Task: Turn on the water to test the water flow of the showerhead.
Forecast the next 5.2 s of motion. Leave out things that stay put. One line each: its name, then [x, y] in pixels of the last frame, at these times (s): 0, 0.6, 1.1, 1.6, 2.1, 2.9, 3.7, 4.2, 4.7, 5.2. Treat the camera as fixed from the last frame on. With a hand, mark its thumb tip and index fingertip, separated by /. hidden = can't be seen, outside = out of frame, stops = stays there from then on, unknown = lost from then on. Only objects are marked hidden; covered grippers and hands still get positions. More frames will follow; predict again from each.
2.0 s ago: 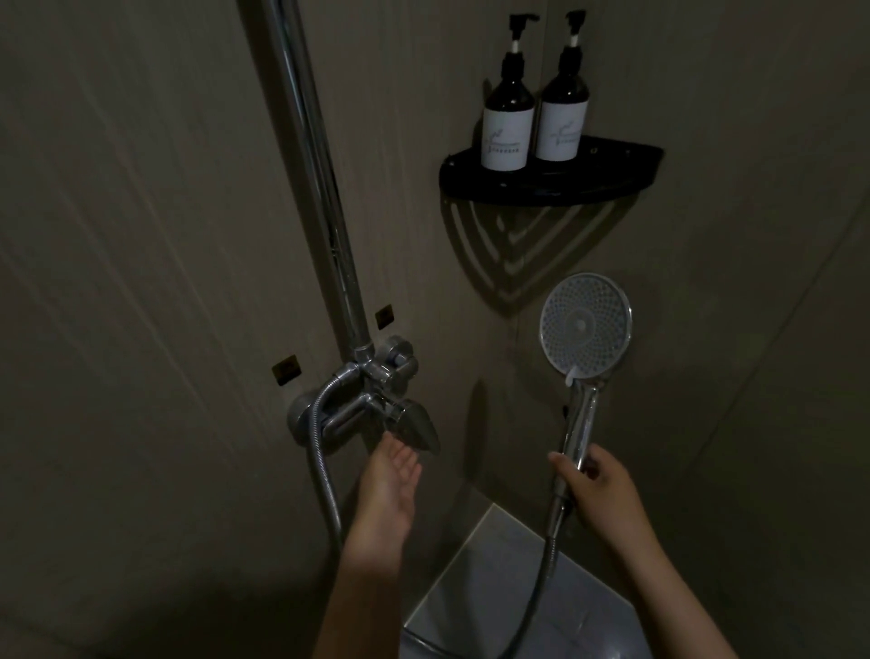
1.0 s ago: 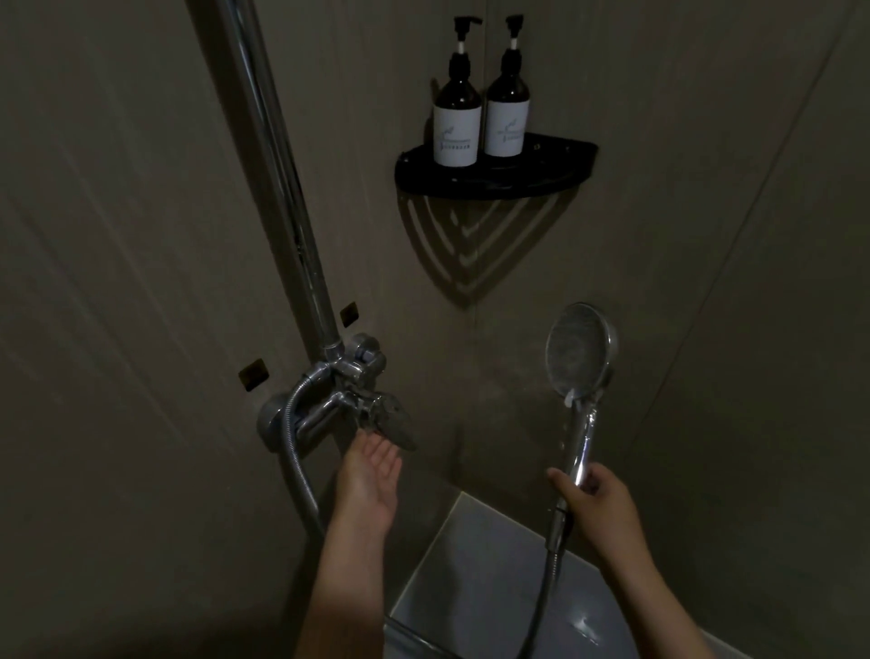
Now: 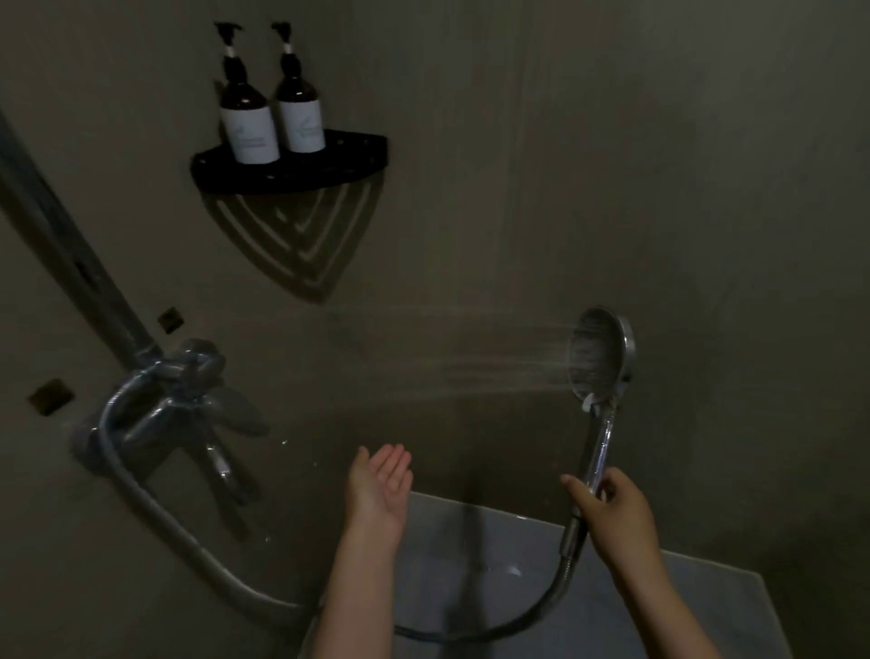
chrome handheld showerhead: [602, 387] outside outside outside hidden hidden hidden hidden hidden outside
left hand: [365, 447]/[393, 447] [622, 602]/[642, 593] [721, 630]/[734, 622] outside outside outside outside outside outside outside
right hand: [563, 478]/[582, 496] outside outside outside outside unknown

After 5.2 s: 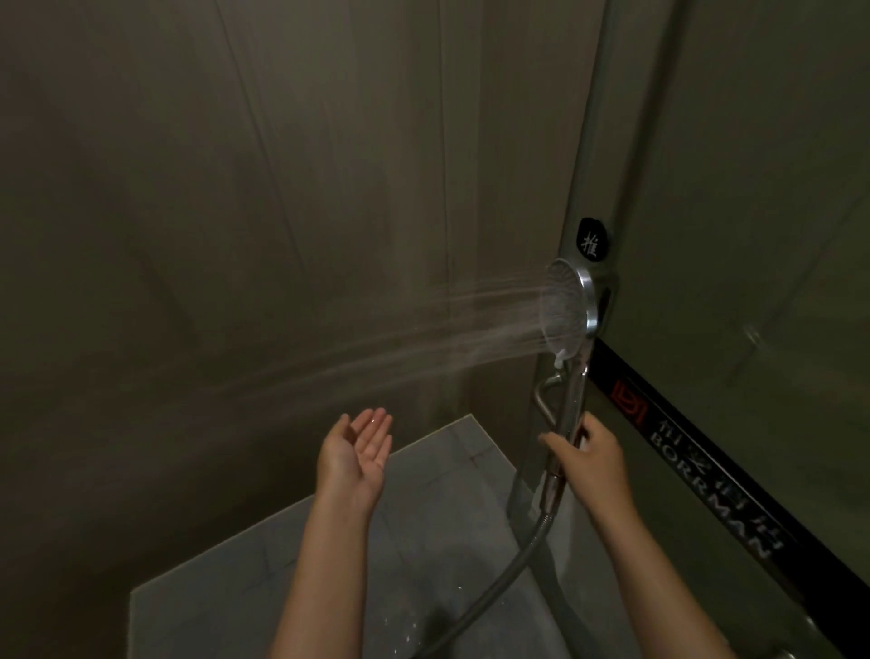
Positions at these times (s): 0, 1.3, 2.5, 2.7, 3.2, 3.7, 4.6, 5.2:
chrome handheld showerhead: [571, 340] [547, 337] [346, 347] [295, 358] [170, 390] [53, 397] [25, 386] outside
white toothbrush: hidden hidden [381, 394] [337, 399] [225, 423] [110, 422] [74, 412] [41, 425]
left hand: [351, 417]/[375, 409] [327, 425]/[352, 417] [132, 547]/[170, 516] [68, 602]/[114, 561] outside outside outside outside
right hand: [543, 437]/[549, 433] [513, 439]/[523, 430] [364, 445]/[383, 436] [326, 456]/[346, 445] [212, 487]/[236, 472] [90, 481]/[109, 469] [56, 466]/[69, 455] [27, 480]/[38, 468]

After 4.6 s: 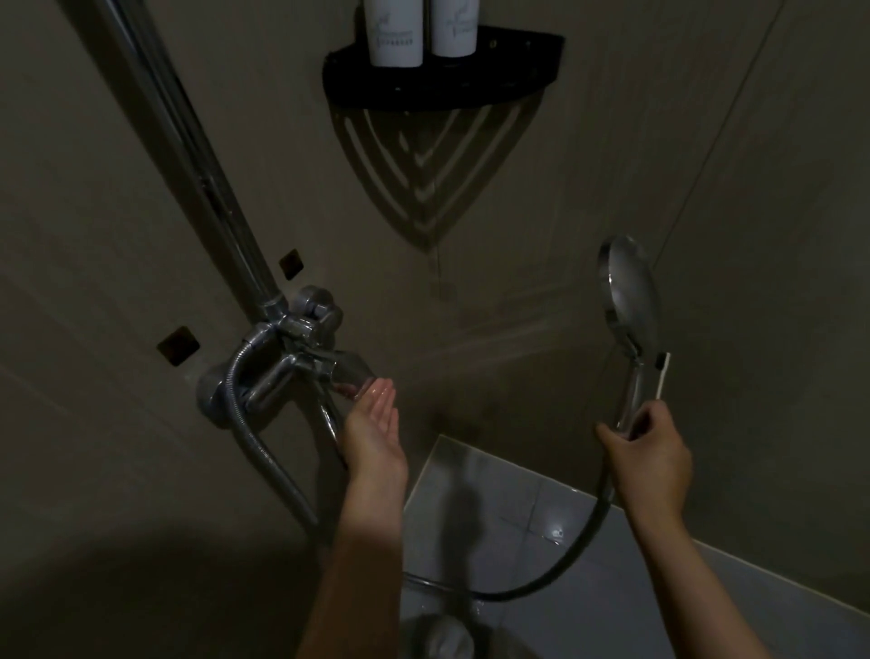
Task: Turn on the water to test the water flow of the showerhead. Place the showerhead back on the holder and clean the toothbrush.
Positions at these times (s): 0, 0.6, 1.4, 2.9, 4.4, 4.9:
chrome handheld showerhead: [633, 326] [586, 318] [587, 319] [580, 226] hidden hidden
chrome faucet lever: [351, 374] [346, 376] [350, 378] [374, 378] hidden hidden
white toothbrush: [661, 390] [619, 377] [616, 380] [638, 296] outside hidden
left hand: [378, 395]/[382, 376] [370, 397]/[369, 379] [374, 401]/[373, 385] [623, 397]/[632, 369] outside outside
right hand: [597, 424]/[633, 436] [567, 416]/[595, 423] [566, 418]/[594, 427] [589, 333]/[618, 351] outside unknown

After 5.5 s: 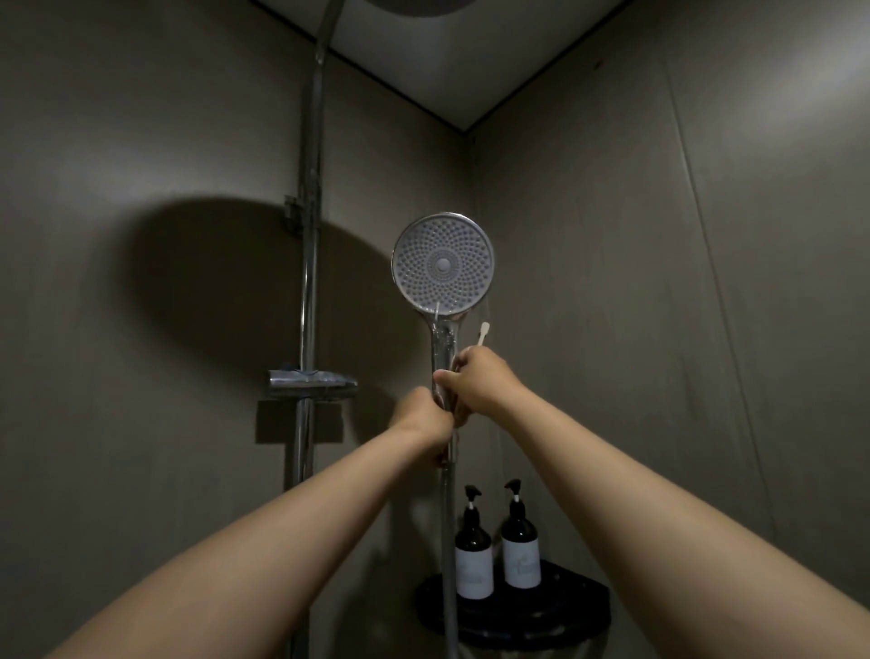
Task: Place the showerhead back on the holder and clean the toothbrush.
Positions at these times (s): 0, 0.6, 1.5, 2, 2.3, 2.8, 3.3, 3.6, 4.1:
chrome handheld showerhead: [443, 292] [398, 275] [372, 250] [372, 239] [379, 248] [388, 244] [383, 238] [379, 244] [375, 254]
white toothbrush: [480, 344] [421, 322] [377, 292] [375, 280] [380, 287] [384, 283] [378, 279] [374, 286] [370, 300]
left hand: [461, 415]/[451, 417] [394, 380]/[394, 385] [369, 337]/[368, 340] [358, 337]/[358, 331] [365, 337]/[368, 343] [365, 339]/[371, 342] [353, 328]/[353, 329] [353, 343]/[355, 344] [352, 362]/[356, 352]
right hand: [431, 370]/[447, 383] [376, 348]/[390, 350] [344, 316]/[356, 316] [340, 301]/[348, 296] [343, 306]/[358, 303] [350, 301]/[356, 296] [343, 290]/[351, 287] [341, 299]/[347, 294] [341, 317]/[345, 312]

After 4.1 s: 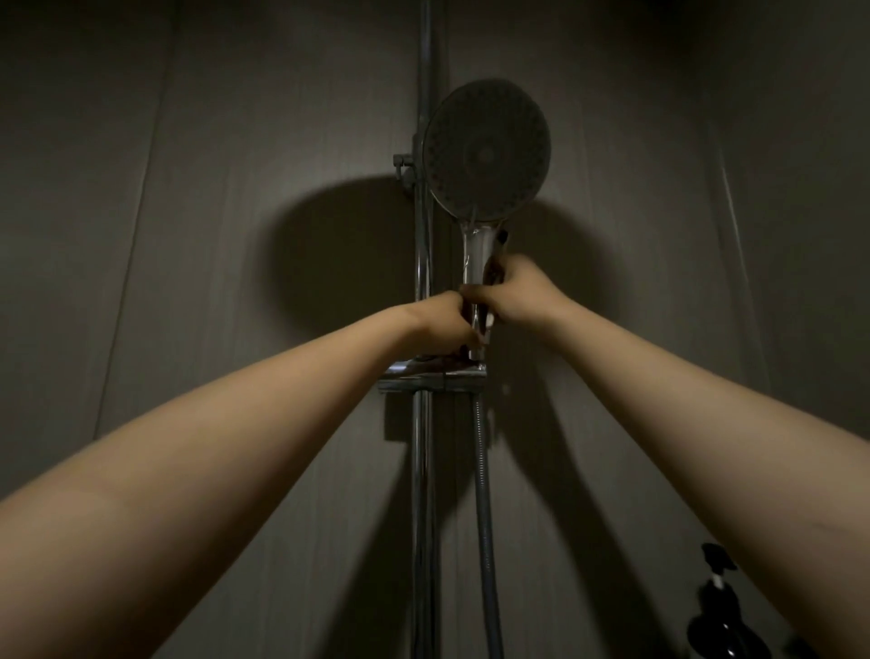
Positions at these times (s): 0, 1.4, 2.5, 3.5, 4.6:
chrome handheld showerhead: [484, 186] [481, 198] [475, 332] stops
white toothbrush: [498, 255] [523, 293] outside outside outside
left hand: [479, 343]/[488, 330] [480, 304]/[464, 294] outside outside outside
right hand: [458, 285]/[468, 279] [477, 299]/[490, 295] outside outside outside

